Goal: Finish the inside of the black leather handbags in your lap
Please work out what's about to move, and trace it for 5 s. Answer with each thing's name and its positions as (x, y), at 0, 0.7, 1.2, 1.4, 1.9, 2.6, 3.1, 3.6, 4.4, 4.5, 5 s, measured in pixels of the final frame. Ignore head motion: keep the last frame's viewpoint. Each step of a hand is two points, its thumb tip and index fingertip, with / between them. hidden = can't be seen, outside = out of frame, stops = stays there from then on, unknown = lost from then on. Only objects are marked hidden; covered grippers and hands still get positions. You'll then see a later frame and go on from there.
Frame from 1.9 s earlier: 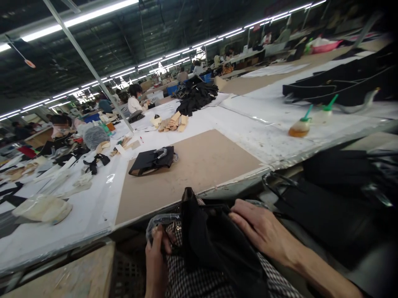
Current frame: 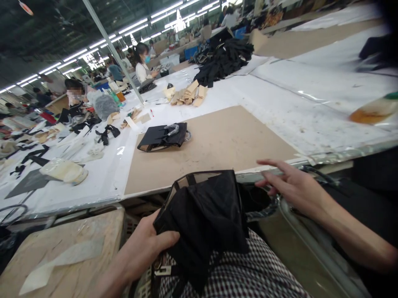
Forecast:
black leather handbag with fabric lining: (204, 222) (202, 235) (185, 230) (183, 227) (182, 227) (185, 234) (190, 230) (192, 221) (210, 223) stops
left hand: (174, 235)/(179, 222) (171, 254)/(179, 238) (155, 251)/(159, 232) (143, 240)/(147, 233) (144, 231)/(144, 242) (152, 223)/(158, 228) (176, 207)/(172, 204) (183, 201)/(185, 203) (192, 212)/(200, 196) (193, 209)/(200, 196) (197, 206)/(204, 201)
right hand: (267, 173)/(260, 166) (196, 210)/(197, 210) (173, 207)/(174, 201) (167, 203)/(173, 199) (167, 201)/(172, 198) (172, 204)/(177, 202) (176, 202)/(180, 199) (221, 221)/(220, 196) (234, 211)/(227, 193) (234, 209)/(229, 198) (233, 207)/(234, 212)

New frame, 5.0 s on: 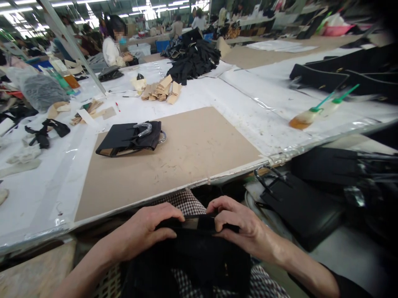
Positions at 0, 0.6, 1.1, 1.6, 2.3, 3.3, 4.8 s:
black leather handbag with fabric lining: (193, 255) (190, 259) (190, 264) (193, 261) (198, 258) (184, 262) (195, 269)
left hand: (177, 234)/(185, 225) (181, 243)/(179, 248) (185, 251)/(183, 253) (181, 240)/(171, 238) (177, 223)/(164, 229) (157, 235)/(151, 223) (160, 240)/(159, 239)
right hand: (217, 227)/(219, 233) (219, 228)/(213, 221) (216, 238)/(217, 240) (209, 235)/(211, 235) (218, 221)/(217, 228) (182, 226)/(183, 230) (196, 233)/(191, 229)

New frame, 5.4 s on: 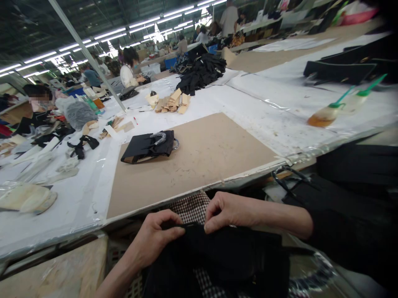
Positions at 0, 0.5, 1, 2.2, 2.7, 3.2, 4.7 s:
black leather handbag with fabric lining: (218, 261) (207, 258) (212, 258) (224, 247) (227, 255) (227, 267) (195, 262)
left hand: (184, 231)/(182, 231) (176, 230)/(178, 233) (169, 252)/(177, 236) (196, 228)/(195, 237) (179, 237)/(170, 256) (173, 273)/(172, 287) outside
right hand: (206, 231)/(209, 231) (187, 233)/(186, 233) (190, 224)/(186, 225) (207, 224)/(200, 225) (204, 224)/(211, 229) (208, 246)/(195, 241) (234, 233)/(233, 231)

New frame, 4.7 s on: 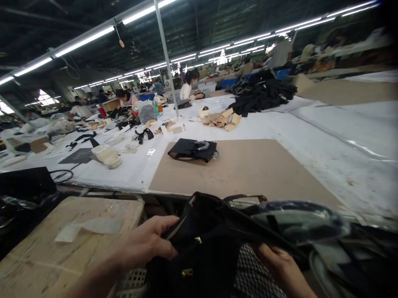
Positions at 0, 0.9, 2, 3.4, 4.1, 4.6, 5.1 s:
black leather handbag with fabric lining: (218, 240) (190, 233) (195, 230) (201, 237) (200, 242) (204, 245) (204, 247)
left hand: (176, 259)/(192, 240) (167, 232)/(167, 223) (175, 218)/(174, 217) (189, 210)/(189, 215) (191, 213)/(189, 219) (199, 223)/(193, 227) (173, 242)/(173, 238)
right hand: (259, 248)/(258, 248) (191, 209)/(195, 208) (193, 200)/(200, 204) (195, 206)/(194, 208) (197, 216)/(197, 217) (201, 217)/(202, 219) (199, 214)/(200, 218)

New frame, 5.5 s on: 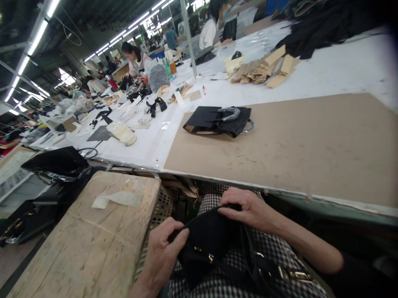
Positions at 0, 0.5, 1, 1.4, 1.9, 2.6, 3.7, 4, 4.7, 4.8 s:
black leather handbag with fabric lining: (225, 252) (233, 251) (221, 240) (262, 266) (263, 273) (259, 261) (262, 272) (262, 268) stops
left hand: (187, 228)/(186, 237) (205, 220)/(195, 229) (234, 214)/(237, 204) (222, 220)/(227, 217) (244, 237)/(245, 235) (248, 229)/(245, 234) (248, 235)/(245, 240) (249, 233)/(246, 237) (247, 232)/(243, 235) (247, 233)/(243, 235)
right hand: (219, 210)/(221, 212) (223, 214)/(224, 213) (254, 250)/(257, 208) (336, 291)/(311, 223) (321, 276)/(294, 250) (299, 246)/(299, 260) (249, 214)/(264, 234) (271, 227)/(260, 225) (276, 200)/(272, 201) (284, 200)/(267, 192)

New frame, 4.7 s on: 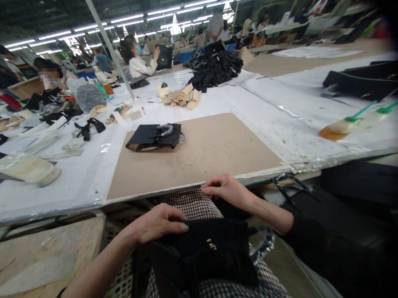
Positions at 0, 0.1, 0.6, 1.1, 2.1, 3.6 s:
black leather handbag with fabric lining: (202, 255) (202, 255) (201, 253) (198, 258) (209, 261) (216, 258)
left hand: (188, 230)/(187, 234) (187, 230)/(187, 234) (188, 232)/(188, 234) (182, 243)/(182, 225) (188, 227)/(185, 230) (180, 227)/(173, 235)
right hand: (202, 192)/(201, 194) (207, 189)/(198, 188) (226, 164)/(218, 158) (196, 238)/(189, 223) (194, 229)/(196, 233) (185, 230)/(187, 233)

